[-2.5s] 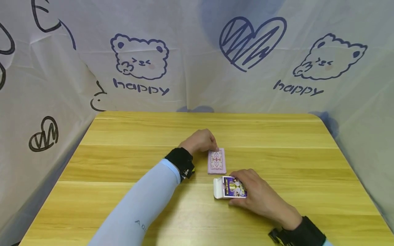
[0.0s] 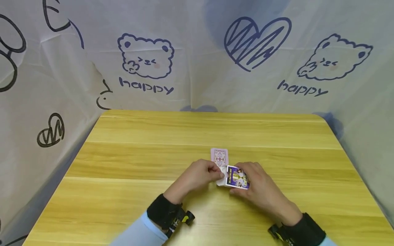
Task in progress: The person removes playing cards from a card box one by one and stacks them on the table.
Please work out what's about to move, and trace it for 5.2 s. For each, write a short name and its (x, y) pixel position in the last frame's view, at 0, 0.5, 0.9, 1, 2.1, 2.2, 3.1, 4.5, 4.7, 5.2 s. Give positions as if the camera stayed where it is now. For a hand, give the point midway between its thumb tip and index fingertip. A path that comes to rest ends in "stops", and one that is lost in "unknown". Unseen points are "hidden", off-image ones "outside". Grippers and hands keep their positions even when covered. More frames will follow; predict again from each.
pink-backed playing card: hidden hidden (219, 178) (220, 175) (206, 152) (208, 149) (218, 156) (219, 159) stops
left hand: (219, 174) (217, 180) (216, 178) (217, 177) (193, 146) (197, 143) (214, 144) stops

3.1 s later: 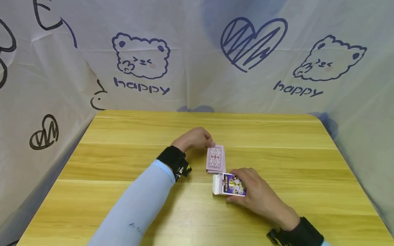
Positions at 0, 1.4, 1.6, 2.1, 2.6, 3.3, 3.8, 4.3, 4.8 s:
left hand: (211, 144) (211, 148) (211, 148) (211, 147) (210, 145) (212, 172) (214, 178) stops

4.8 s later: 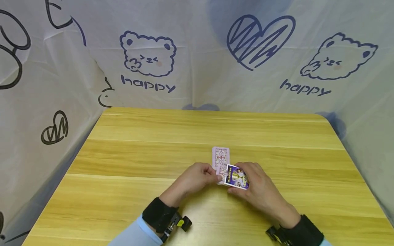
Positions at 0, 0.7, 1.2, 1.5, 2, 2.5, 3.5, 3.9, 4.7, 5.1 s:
purple card box: (236, 177) (239, 176) (249, 169) (253, 170) (255, 171) (254, 171) (253, 173) (253, 173) (251, 174) (246, 175)
pink-backed playing card: (222, 173) (222, 172) (215, 154) (217, 157) (220, 158) stops
left hand: (216, 176) (213, 169) (203, 148) (208, 146) (215, 146) (215, 146) (216, 148) (215, 148) (215, 146) (221, 152)
right hand: (229, 175) (231, 174) (243, 169) (247, 169) (249, 170) (248, 171) (247, 171) (247, 172) (245, 172) (240, 173)

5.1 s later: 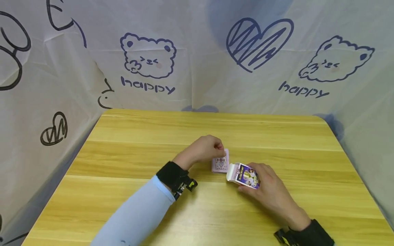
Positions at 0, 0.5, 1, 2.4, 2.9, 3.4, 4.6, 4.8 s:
purple card box: (245, 176) (240, 178) (236, 180) (234, 178) (234, 175) (237, 172) (238, 181) (237, 180)
pink-backed playing card: hidden hidden (223, 175) (219, 175) (217, 171) (208, 157) (220, 158) (220, 159)
left hand: (220, 153) (222, 175) (218, 179) (212, 176) (209, 169) (200, 152) (217, 146) (217, 147)
right hand: (240, 174) (233, 176) (228, 179) (227, 176) (227, 174) (232, 171) (231, 179) (231, 179)

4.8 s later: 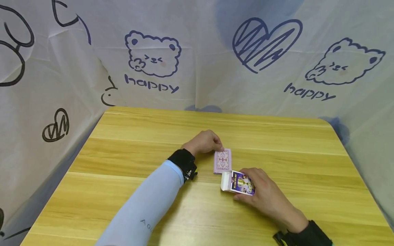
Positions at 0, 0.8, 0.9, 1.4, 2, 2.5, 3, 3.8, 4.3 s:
left hand: (220, 148) (218, 149) (218, 149) (218, 148) (221, 147) (219, 173) (221, 181) (218, 182) (215, 183)

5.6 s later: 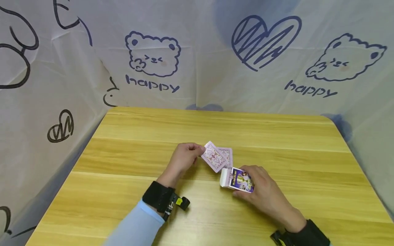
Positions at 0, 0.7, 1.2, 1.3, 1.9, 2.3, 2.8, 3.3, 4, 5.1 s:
pink-backed playing card: (214, 156) (224, 154) (224, 157) stops
left hand: (203, 148) (220, 142) (220, 145) (219, 146) (219, 148) (219, 148) (218, 146) (213, 147) (218, 176) (215, 176)

